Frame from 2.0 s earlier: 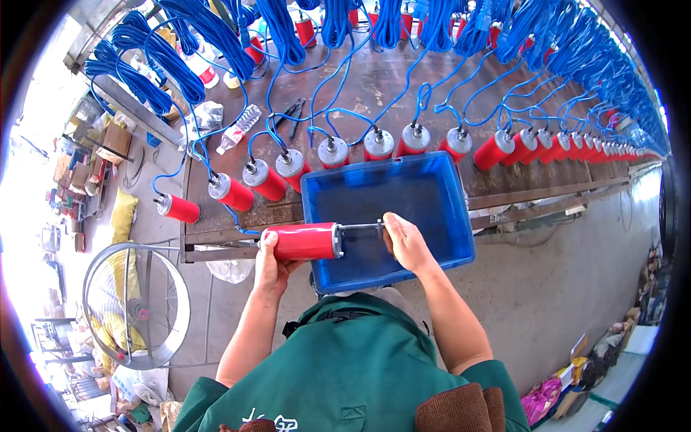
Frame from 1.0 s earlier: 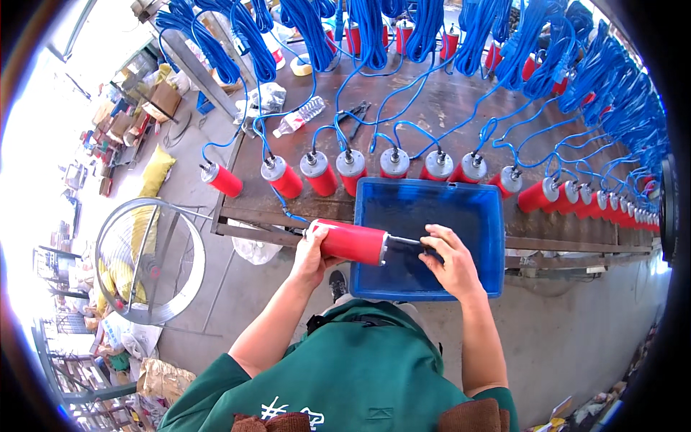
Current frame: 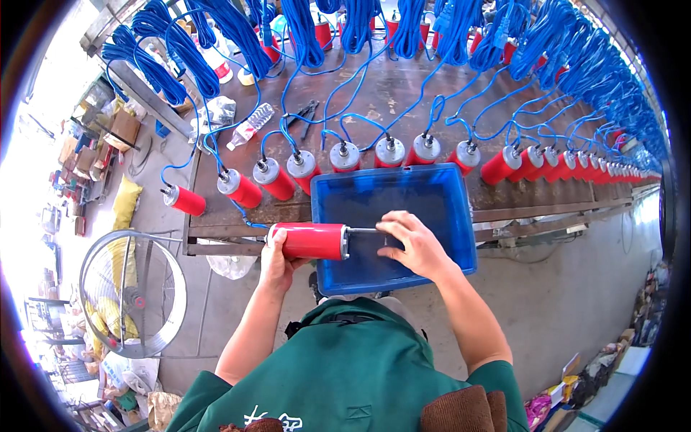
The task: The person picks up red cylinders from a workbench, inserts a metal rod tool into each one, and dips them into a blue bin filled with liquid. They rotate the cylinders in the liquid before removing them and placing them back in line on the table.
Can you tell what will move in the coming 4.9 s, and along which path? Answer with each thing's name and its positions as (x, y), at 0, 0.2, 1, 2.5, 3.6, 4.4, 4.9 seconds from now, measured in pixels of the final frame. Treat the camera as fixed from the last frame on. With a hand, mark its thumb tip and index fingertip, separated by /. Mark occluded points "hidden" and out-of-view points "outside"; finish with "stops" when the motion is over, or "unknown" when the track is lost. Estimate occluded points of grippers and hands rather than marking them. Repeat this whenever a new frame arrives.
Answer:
metal air nozzle with hose: (474, 211) (474, 211) (474, 211) (474, 211) (503, 252) (407, 261) (406, 263)
right hand: (379, 245)/(383, 221) (382, 221)/(375, 227) (379, 246)/(384, 221) (382, 238)/(383, 213) (480, 257)/(499, 232) (406, 217)/(400, 220) (403, 219)/(397, 221)

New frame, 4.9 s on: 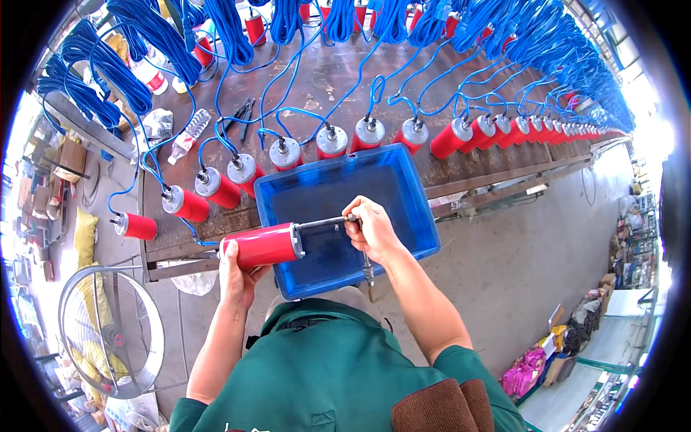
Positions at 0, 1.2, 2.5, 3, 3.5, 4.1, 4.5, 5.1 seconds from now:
red cylinder with blue cable: (262, 245) (324, 217) (324, 222) stops
metal T-handle rod tool: (323, 221) (370, 196) (376, 220) (376, 220) (376, 220) (376, 220) (376, 220) (370, 220)
metal air nozzle with hose: (365, 254) (452, 217) (423, 182) stops
left hand: (231, 240)/(246, 237) (301, 209)/(299, 213) (337, 249)/(331, 238) (341, 250)/(339, 244) (341, 250)/(341, 246) (341, 251)/(340, 247) (344, 252)/(343, 247) (320, 231)/(331, 205)
right hand: (354, 209)/(348, 213) (451, 237)/(451, 229) (424, 217)/(426, 202) (421, 218)/(421, 205) stops

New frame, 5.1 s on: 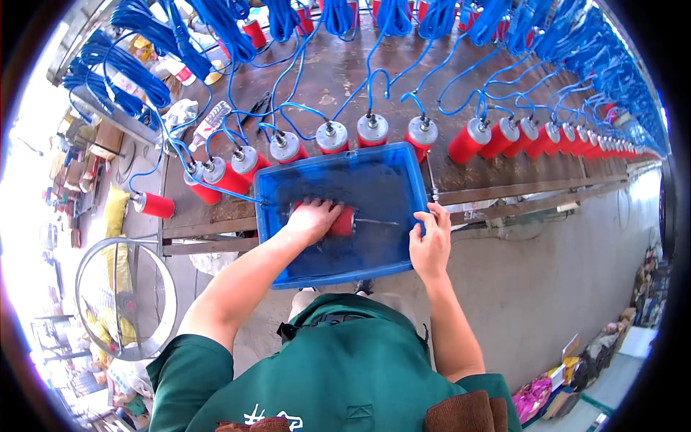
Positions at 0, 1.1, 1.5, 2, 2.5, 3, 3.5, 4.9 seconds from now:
red cylinder with blue cable: (324, 219) (314, 219) (292, 225) (268, 234) stops
metal T-handle rod tool: (377, 221) (369, 226) (351, 221) (321, 228) (323, 224) (327, 227) (327, 227) (318, 230)
left hand: (325, 227)/(339, 202) (307, 239)/(340, 201) (288, 245)/(317, 203) (273, 253)/(292, 212) stops
right hand: (420, 225)/(420, 215) (421, 224)/(421, 215) (360, 218)/(368, 221) (327, 237)/(330, 217) (334, 231)/(334, 212) (336, 225)/(330, 218) (336, 236)/(322, 209) (313, 237)/(325, 227)

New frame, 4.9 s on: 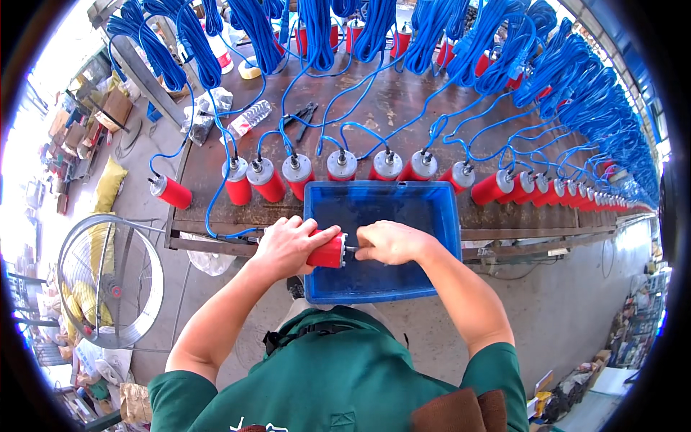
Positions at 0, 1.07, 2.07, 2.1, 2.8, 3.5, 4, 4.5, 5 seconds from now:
red cylinder with blue cable: (310, 248) (319, 245) (194, 204) (193, 201) (207, 187) (198, 185) stops
red cylinder with blue cable: (236, 181) (236, 181) (236, 181) (236, 181) (236, 181) (250, 177) (225, 211) (297, 243) (295, 245)
metal T-handle rod tool: (360, 249) (361, 273) (387, 258) (388, 259) (390, 269) (392, 279) (389, 277) (388, 269) (367, 251)
left hand: (308, 266)/(337, 227) (314, 262)/(315, 222) (200, 196)/(179, 186) (196, 192)/(174, 182) (216, 180)/(191, 171) (263, 189)/(248, 153) (232, 214)/(208, 198) (268, 229)/(273, 228) (264, 229)/(278, 229)
right hand: (359, 256)/(367, 247) (333, 257)/(343, 237) (375, 253)/(374, 252) (376, 255)/(376, 254) unknown

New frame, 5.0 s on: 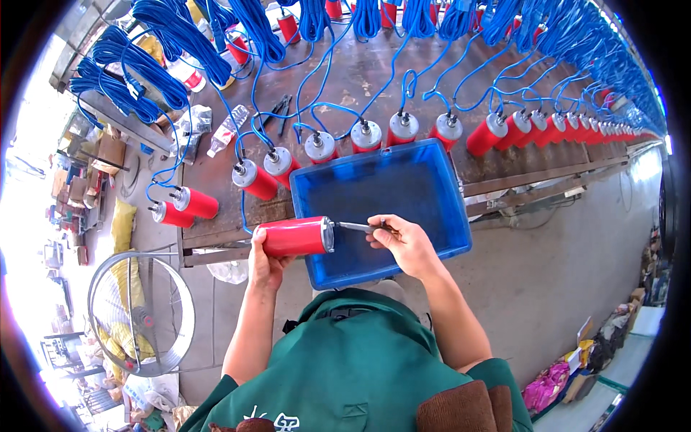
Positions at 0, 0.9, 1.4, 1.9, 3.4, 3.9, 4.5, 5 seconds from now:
metal T-handle rod tool: (363, 228) (356, 219) (357, 220) (357, 219) (348, 222) (353, 220) stops
right hand: (377, 230)/(370, 222) (379, 210)/(375, 217) (378, 214)/(380, 230) (380, 208)/(384, 230) (363, 213)/(360, 233) (367, 211)/(364, 204) (365, 236)/(368, 202) (365, 231)/(364, 198)

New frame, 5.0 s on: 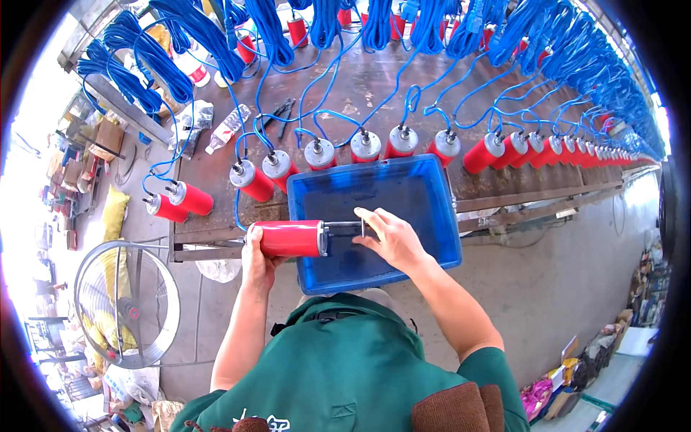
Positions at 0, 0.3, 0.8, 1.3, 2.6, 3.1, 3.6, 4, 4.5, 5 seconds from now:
red cylinder with blue cable: (288, 239) (284, 237) (283, 238) (284, 238) (288, 236) (293, 238) (350, 235) (363, 223) (357, 223) (357, 223)
metal T-handle rod tool: (348, 224) (340, 222) (339, 220) (342, 221) (350, 216) (352, 211) (392, 225) (403, 217) (402, 208) (402, 208)
metal air nozzle with hose: (455, 201) (455, 201) (447, 190) (484, 218) (386, 251) (410, 243) (496, 234) (487, 238) (452, 188) (449, 188)
left hand: (256, 226)/(269, 224) (251, 226)/(265, 225) (248, 229)/(258, 225) (250, 229)/(262, 226) (257, 227)/(269, 225) (266, 234)/(267, 231) (341, 229)/(314, 220) (349, 213)/(338, 213) (334, 236)/(328, 231) (352, 258)/(346, 248)
right hand: (357, 240)/(359, 207) (352, 230)/(355, 210) (442, 195)/(452, 189) (474, 218)/(474, 206) (383, 203)/(374, 209) (396, 208)/(396, 200) (479, 242)/(480, 251) (481, 253)/(478, 251) (456, 207)/(457, 191) (448, 203)/(449, 186)

